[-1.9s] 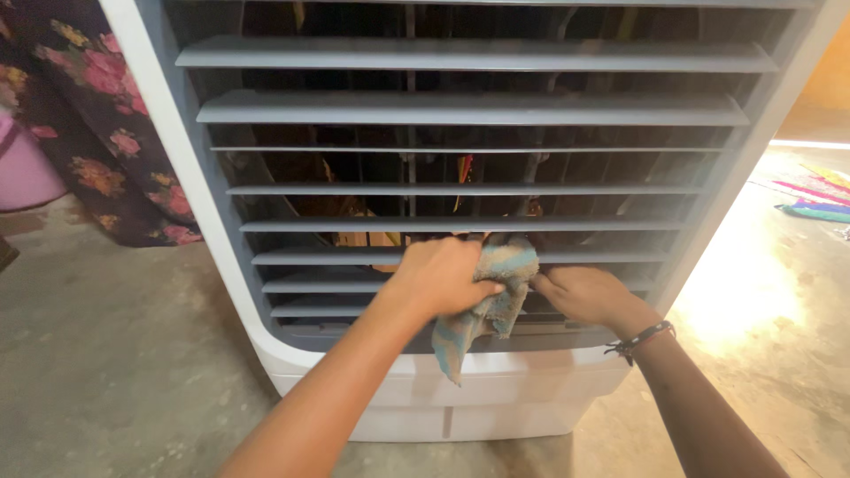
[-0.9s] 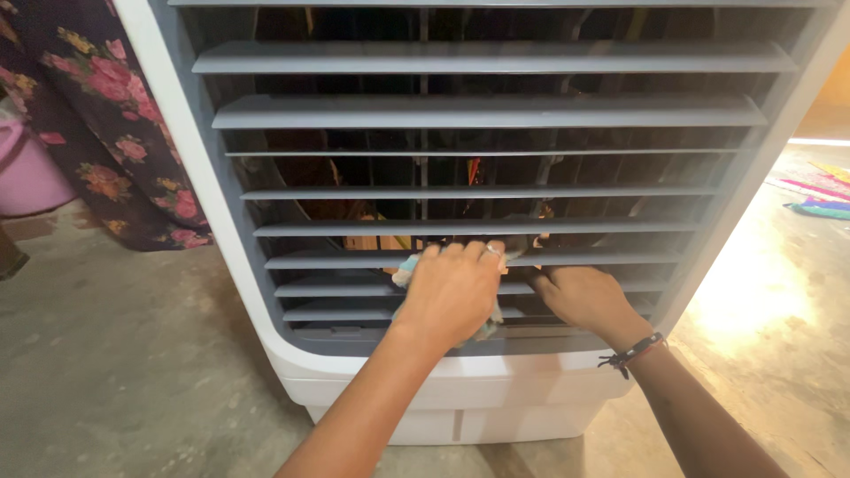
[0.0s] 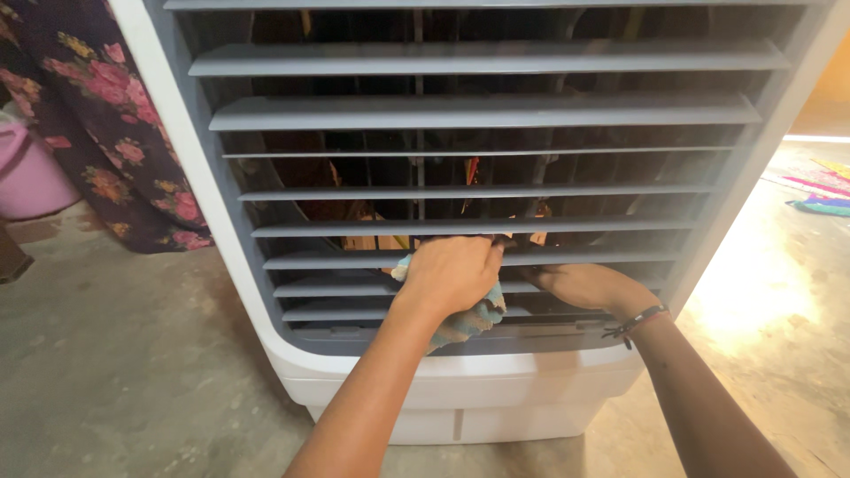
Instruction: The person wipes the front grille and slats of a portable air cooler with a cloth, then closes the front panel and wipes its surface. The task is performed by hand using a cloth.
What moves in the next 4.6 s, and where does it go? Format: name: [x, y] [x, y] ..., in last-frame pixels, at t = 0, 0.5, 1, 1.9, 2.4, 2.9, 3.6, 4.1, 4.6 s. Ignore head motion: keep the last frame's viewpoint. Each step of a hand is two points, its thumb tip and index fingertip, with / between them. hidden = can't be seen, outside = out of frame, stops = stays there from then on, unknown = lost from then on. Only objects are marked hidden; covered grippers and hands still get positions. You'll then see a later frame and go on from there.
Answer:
blue and beige striped cloth: [460, 303] [455, 294] [440, 288] [470, 290] [470, 292] [471, 290] stops
left hand: [497, 249]/[479, 267] [505, 251]/[483, 268] [484, 261]/[472, 251] [513, 249]/[506, 248] [530, 232]/[510, 236] [524, 234]/[518, 236] [526, 229]/[520, 228] [526, 229]/[512, 231] [538, 222]/[519, 223]
right hand: [533, 277]/[522, 273] [540, 279]/[544, 282] [532, 273]/[533, 272] [529, 269]/[533, 270] [536, 289]/[531, 283] [526, 271]/[524, 268] [532, 257]/[529, 246] [531, 266]/[529, 258] [529, 266]/[525, 257]

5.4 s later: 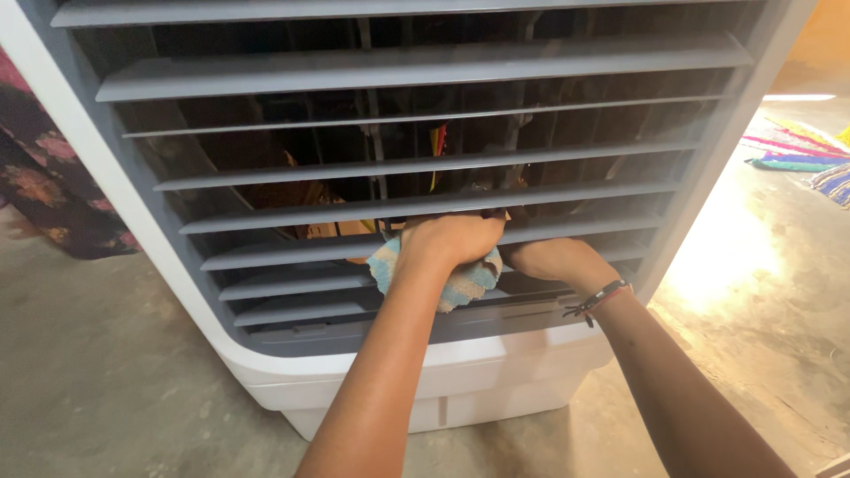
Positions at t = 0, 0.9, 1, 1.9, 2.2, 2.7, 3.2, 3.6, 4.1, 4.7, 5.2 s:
blue and beige striped cloth: [452, 276] [432, 276] [430, 276] [389, 286] [389, 286] [415, 283] stops
left hand: [505, 207]/[489, 204] [491, 220]/[480, 231] [483, 222]/[473, 231] [453, 241]/[440, 262] [456, 235]/[446, 258] [460, 236]/[460, 246] [451, 238]/[450, 242] [444, 245]/[454, 247] [446, 240]/[452, 245] [440, 247]/[444, 249] [453, 236]/[450, 226]
right hand: [507, 239]/[505, 220] [505, 253]/[502, 241] [500, 254]/[501, 239] [483, 254]/[496, 262] [513, 275]/[517, 246] [487, 304]/[502, 238] [470, 295]/[476, 282] [441, 290]/[459, 251] [450, 314]/[468, 301] [445, 307]/[459, 305] [442, 306]/[445, 290]

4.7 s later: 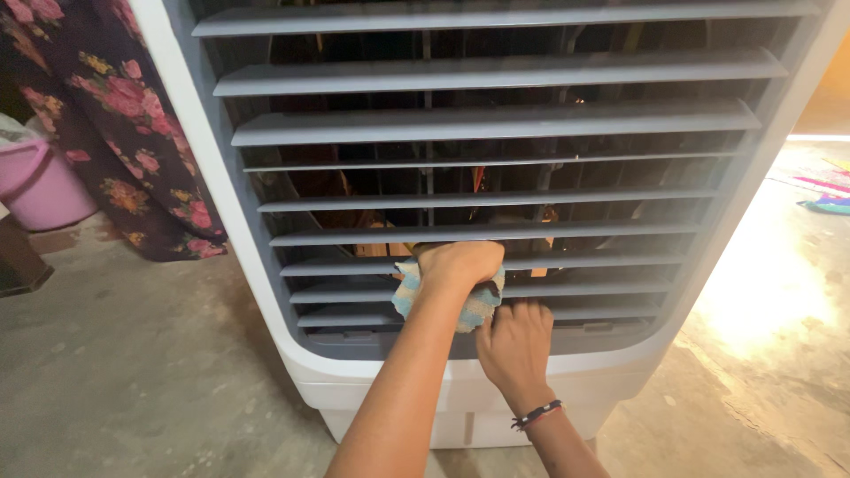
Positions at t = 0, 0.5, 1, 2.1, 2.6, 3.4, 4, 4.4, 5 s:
blue and beige striped cloth: [454, 296] [456, 292] [440, 288] [450, 290] [454, 292] [442, 294] [406, 266] [427, 323] [517, 345]
left hand: [480, 261]/[483, 264] [493, 251]/[490, 244] [491, 256]/[477, 265] [487, 255]/[486, 255] [492, 251]/[488, 247] [498, 244]/[488, 250] [424, 284]/[419, 268] [449, 356]/[436, 353] [421, 323]/[423, 311]
right hand: [482, 316]/[495, 316] [479, 316]/[482, 302] [468, 303]/[485, 265] [466, 317]/[479, 303] [467, 312]/[477, 290] [464, 312]/[471, 273] [478, 326]/[491, 319] [461, 355]/[450, 288] [542, 340]/[539, 314]

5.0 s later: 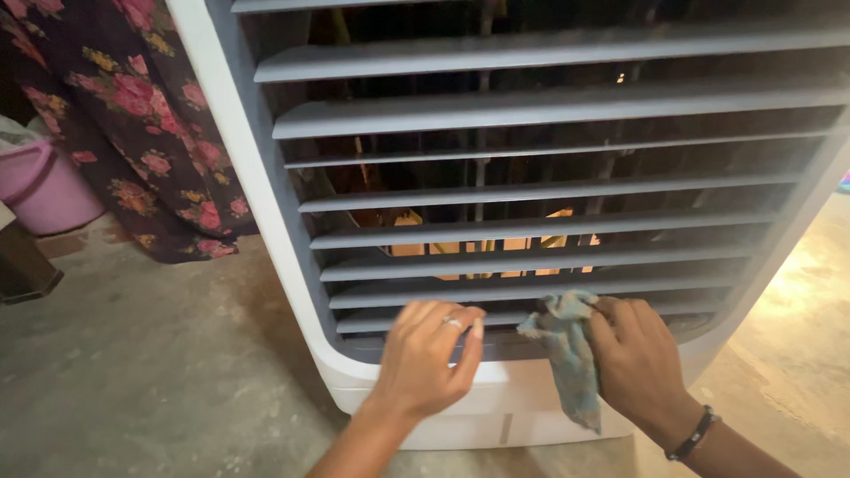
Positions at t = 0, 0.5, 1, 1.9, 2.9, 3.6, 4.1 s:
blue and beige striped cloth: [568, 348] [478, 337] [522, 332] [620, 353] [553, 350] [461, 350] [368, 357]
linked grey cooler louver slats: [531, 244] [531, 244] [531, 244] [531, 244] [532, 256] [528, 260] [517, 264]
left hand: [475, 330]/[476, 317] [409, 297]/[410, 287] [447, 343]/[438, 342] [408, 337]/[392, 313] [427, 316]/[407, 314] [396, 310]/[385, 322] [289, 291]/[294, 316]
right hand: [595, 342]/[591, 315] [455, 339]/[472, 322] [508, 352]/[537, 316] [611, 395]/[606, 330] [552, 355]/[567, 323] [454, 357]/[455, 318] [366, 379]/[351, 355]

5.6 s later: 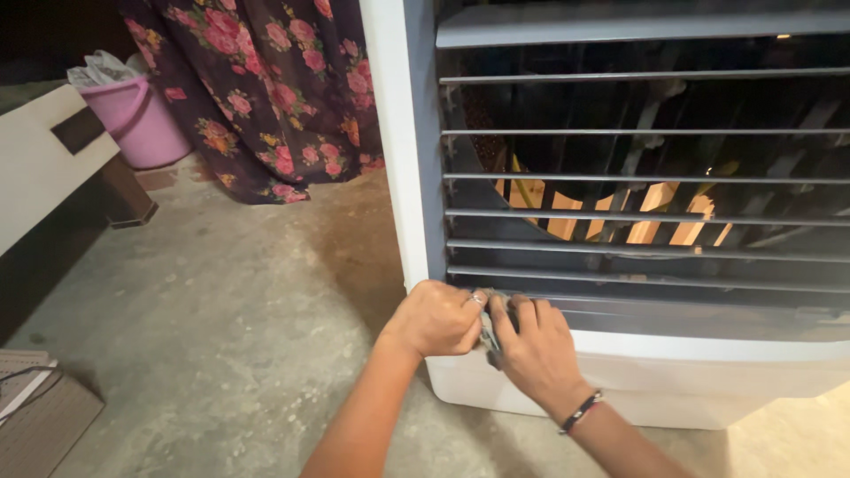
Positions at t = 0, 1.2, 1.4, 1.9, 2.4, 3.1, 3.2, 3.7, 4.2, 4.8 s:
blue and beige striped cloth: [497, 327] [556, 314] [604, 337] [782, 344] [771, 336] [771, 341] [786, 342] [798, 352] [804, 324] [796, 322]
linked grey cooler louver slats: [657, 220] [667, 219] [680, 215] [649, 213] [642, 216] [632, 212] [631, 214] [619, 215] stops
left hand: [475, 313]/[477, 297] [474, 304]/[473, 294] [497, 308]/[507, 293] [691, 331]/[729, 283] [713, 320]/[739, 279] [706, 322]/[732, 281] [706, 323]/[730, 282] [702, 320]/[725, 282] [702, 319]/[725, 283] [707, 312]/[725, 280]
right hand: [496, 344]/[494, 296] [530, 329]/[528, 313] [618, 342]/[590, 306] [794, 365]/[789, 317] [787, 354]/[797, 301] [800, 366]/[802, 301] [803, 356]/[814, 296] [825, 352]/[815, 304] [841, 353]/[849, 303] [842, 326]/[827, 289]

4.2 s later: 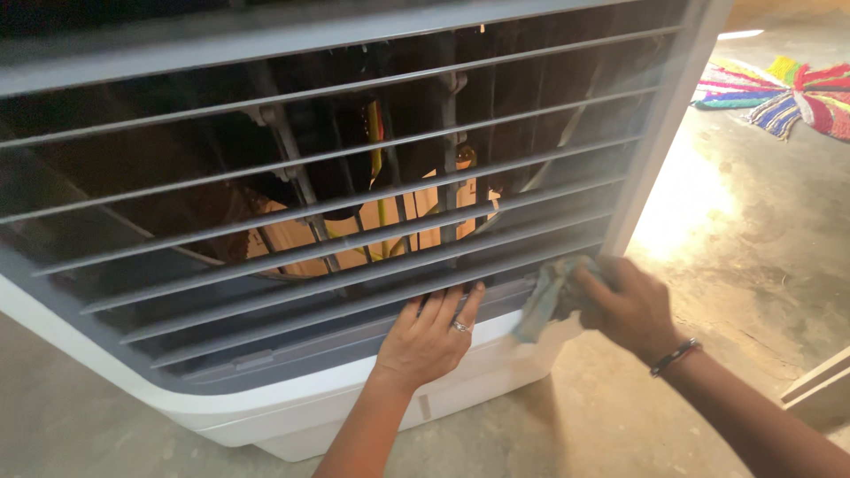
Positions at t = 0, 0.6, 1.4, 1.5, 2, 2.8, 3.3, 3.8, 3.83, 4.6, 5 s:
blue and beige striped cloth: [555, 295] [547, 296] [570, 293] [536, 295] [491, 309] [504, 349] [494, 353] [497, 357] stops
linked grey cooler louver slats: [376, 235] [372, 233] [393, 230] [396, 229] [394, 233] [385, 218] [388, 207] [389, 202] [389, 204] [393, 202] [384, 204]
left hand: [466, 322]/[475, 284] [469, 314]/[475, 280] [471, 320]/[479, 281] [474, 318]/[482, 278] [426, 306]/[436, 291] [385, 302]/[395, 298] [386, 306]/[393, 298] [382, 307]/[392, 310] [383, 307]/[393, 311] [384, 308]/[396, 321] [392, 314]/[367, 289]
right hand: [586, 312]/[576, 271] [579, 290]/[559, 263] [583, 310]/[580, 258] [556, 326]/[557, 270] [510, 314]/[519, 281] [505, 272]/[496, 295] [499, 279]/[498, 311] [500, 284]/[495, 309] [499, 284]/[496, 311] [505, 280]/[507, 311] [495, 283]/[487, 310]

